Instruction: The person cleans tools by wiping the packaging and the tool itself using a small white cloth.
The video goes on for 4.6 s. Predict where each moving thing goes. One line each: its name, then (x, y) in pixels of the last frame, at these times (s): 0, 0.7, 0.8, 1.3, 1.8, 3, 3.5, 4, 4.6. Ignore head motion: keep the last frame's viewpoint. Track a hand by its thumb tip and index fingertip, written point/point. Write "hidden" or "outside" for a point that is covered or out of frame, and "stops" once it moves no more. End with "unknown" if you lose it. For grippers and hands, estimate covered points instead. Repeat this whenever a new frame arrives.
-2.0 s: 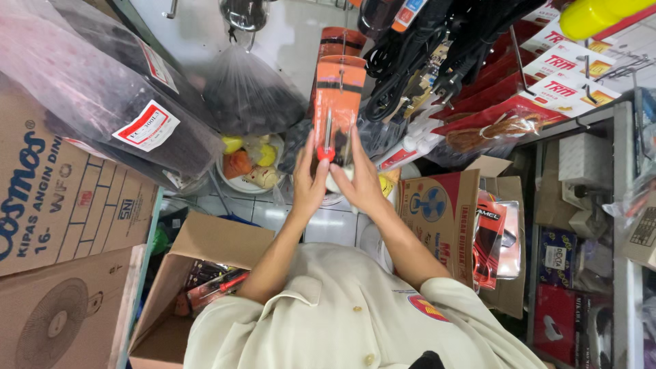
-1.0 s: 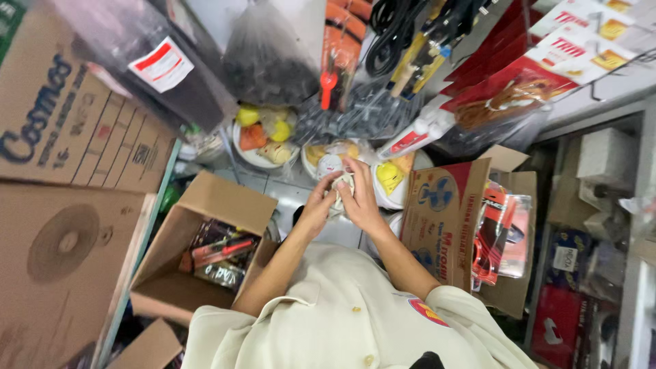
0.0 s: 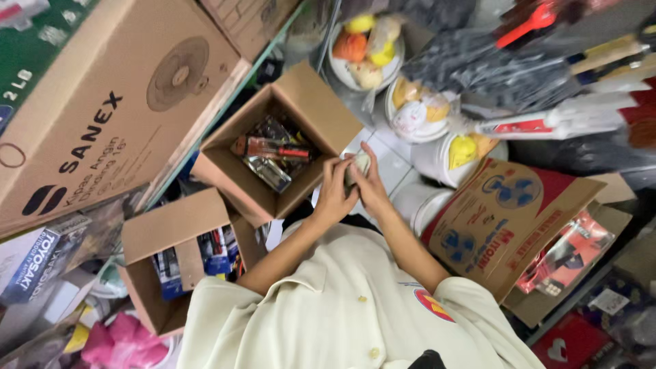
small white cloth: (357, 167) (312, 164) (311, 160) (317, 161) (339, 154) (380, 211) (432, 228) (387, 205) (429, 222)
orange soldering iron pack: (274, 150) (274, 150) (274, 150) (279, 154) (281, 156) (349, 195) (352, 202) (352, 203) (348, 199)
left hand: (356, 187)/(349, 159) (292, 146)/(289, 142) (289, 140)/(290, 139) (283, 133)/(284, 136) (271, 136)/(279, 136) (350, 190)/(381, 187) (349, 196)/(383, 211) (353, 194)/(374, 189) (331, 203)/(367, 210)
right hand: (354, 166)/(363, 145) (308, 172)/(308, 149) (307, 167)/(308, 145) (311, 165)/(318, 148) (328, 156)/(343, 139) (371, 203)/(371, 200) (460, 234)/(449, 221) (371, 212)/(395, 202) (416, 217)/(427, 211)

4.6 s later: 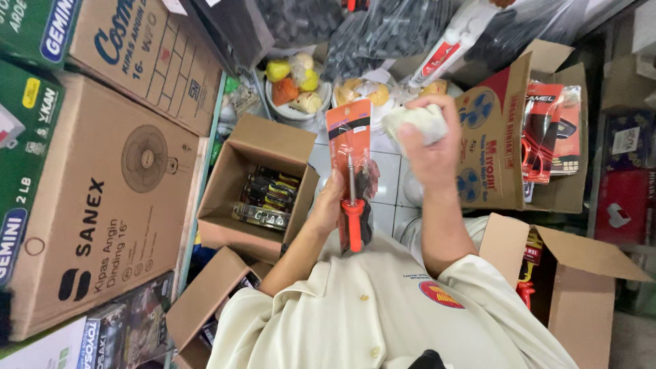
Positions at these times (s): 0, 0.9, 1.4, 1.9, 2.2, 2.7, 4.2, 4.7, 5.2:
small white cloth: (418, 124) (402, 155) (391, 144) (373, 134) (415, 95) (374, 162) (371, 169) (377, 166) (352, 189)
orange soldering iron pack: (353, 176) (355, 189) (360, 190) (361, 192) (352, 189) (353, 191) (343, 189) (336, 187) (332, 177)
left hand: (333, 173)/(370, 166) (330, 179)/(376, 177) (339, 176)/(380, 180) (338, 178)/(374, 175) (329, 175)/(367, 175) (338, 174)/(362, 174) (327, 168)/(349, 161) (319, 167)/(339, 153) (316, 160)/(336, 149)
right hand: (404, 127)/(411, 117) (407, 124)/(390, 125) (373, 140)/(378, 140) (368, 138)/(378, 114) (409, 93)/(422, 71) (365, 172)/(366, 151) (361, 177)/(366, 157) (368, 180)/(373, 155) (348, 203)/(347, 181)

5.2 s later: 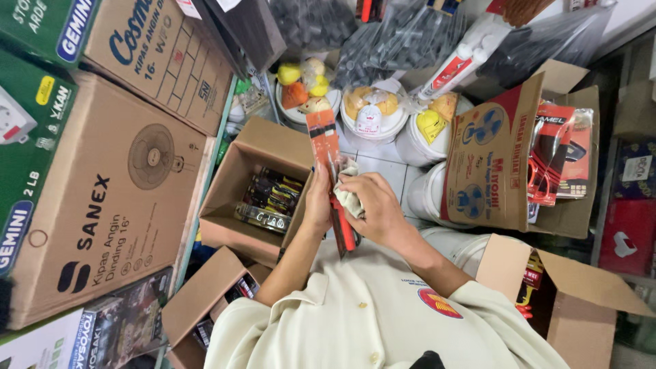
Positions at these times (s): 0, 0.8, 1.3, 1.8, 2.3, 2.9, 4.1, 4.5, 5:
small white cloth: (350, 195) (351, 193) (353, 207) (346, 207) (358, 178) (406, 167) (348, 209) (376, 196) (386, 223)
orange soldering iron pack: (332, 181) (345, 168) (347, 191) (312, 131) (308, 137) (294, 141) (267, 140) (306, 141) (339, 179)
left hand: (317, 163)/(338, 154) (331, 153)/(354, 150) (341, 173)/(355, 173) (300, 132)/(332, 135) (281, 125)/(319, 116) (257, 130)/(304, 115) (229, 143)/(252, 115) (292, 132)/(301, 119) (318, 128)/(316, 96)
right hand: (345, 208)/(344, 187) (346, 196)/(345, 171) (351, 217)/(346, 194) (353, 234)/(340, 210) (358, 198)/(356, 171) (404, 173)/(407, 153) (353, 222)/(347, 204) (360, 209)/(372, 174) (374, 240)/(357, 220)

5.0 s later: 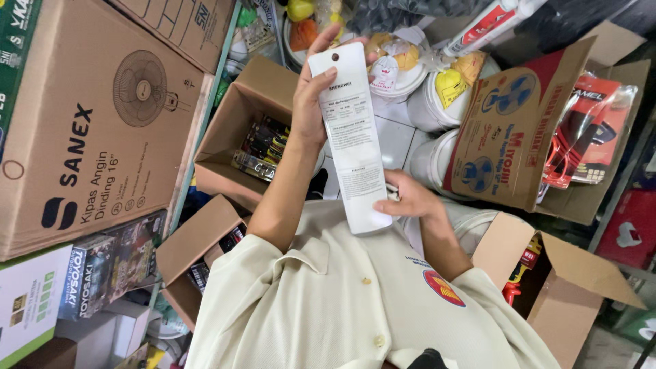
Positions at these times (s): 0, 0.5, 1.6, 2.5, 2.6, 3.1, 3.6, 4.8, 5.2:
small white cloth: (393, 192) (390, 201) (409, 120) (397, 121) (404, 118) (383, 91) (431, 163) (381, 160) (381, 158)
orange soldering iron pack: (351, 138) (359, 154) (374, 164) (373, 166) (373, 165) (368, 153) (318, 89) (302, 75) (305, 78)
left hand: (335, 75)/(337, 33) (354, 96)/(360, 63) (378, 125)/(385, 82) (359, 107)/(379, 103) (361, 108)/(380, 100) (342, 103)/(372, 105) (267, 49)/(317, 30) (232, 41)/outside (230, 42)/outside
right hand: (377, 208)/(362, 183) (375, 219)/(359, 197) (390, 114)/(390, 84) (383, 120)/(386, 92) (388, 111)/(392, 89) (366, 126)/(365, 107) (434, 155)/(433, 151) (382, 128)/(374, 130) (385, 129)/(379, 125)

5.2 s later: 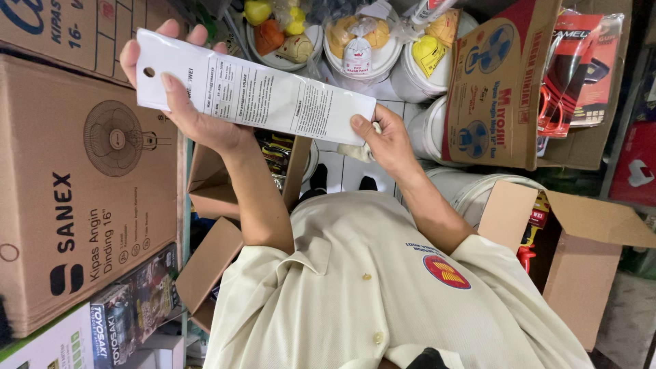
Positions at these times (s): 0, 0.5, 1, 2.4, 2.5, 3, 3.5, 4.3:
small white cloth: (359, 149) (366, 158) (358, 138) (407, 12) outside outside outside hidden
orange soldering iron pack: (256, 92) (260, 74) (342, 77) outside outside outside outside outside
left hand: (163, 81)/(125, 44) (266, 90)/(270, 68) (331, 106)/(333, 86) (382, 31)/outside outside outside outside outside
right hand: (355, 120)/(350, 116) (373, 123)/(364, 130) (358, 154)/(358, 144) (381, 24)/outside outside outside outside outside

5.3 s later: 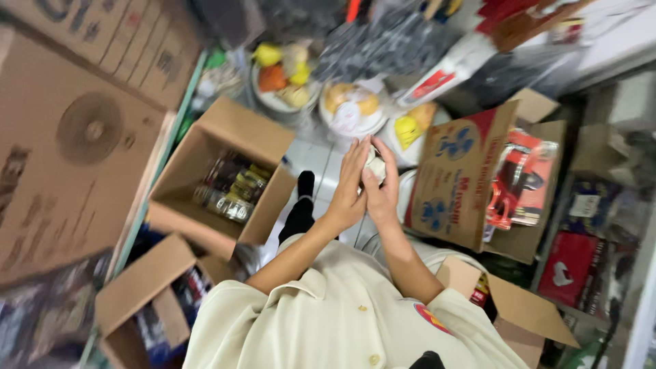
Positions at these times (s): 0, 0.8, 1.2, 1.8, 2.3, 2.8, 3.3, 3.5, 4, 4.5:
small white cloth: (375, 169) (282, 239) (293, 200) (267, 177) (262, 176) (268, 180) (290, 184) (302, 186) (343, 193) (324, 207)
yellow soldering iron pack: (223, 204) (223, 204) (223, 204) (223, 204) (227, 200) (237, 182) (270, 166) (261, 188) (278, 203) (313, 234)
left hand: (372, 179)/(367, 144) (276, 250)/(267, 223) (280, 212)/(270, 196) (246, 187)/(233, 197) (246, 192)/(230, 208) (234, 177)/(241, 184) (248, 197)/(243, 174) (238, 175)/(264, 165) (256, 182)/(291, 179) (313, 218)/(321, 197)
right hand: (367, 172)/(375, 144) (273, 240)/(275, 234) (279, 202)/(287, 204) (256, 177)/(263, 174) (254, 175)/(258, 171) (258, 175)/(265, 177) (257, 189)/(252, 177) (255, 209)/(251, 196) (351, 192)/(359, 182) (316, 204)/(324, 195)

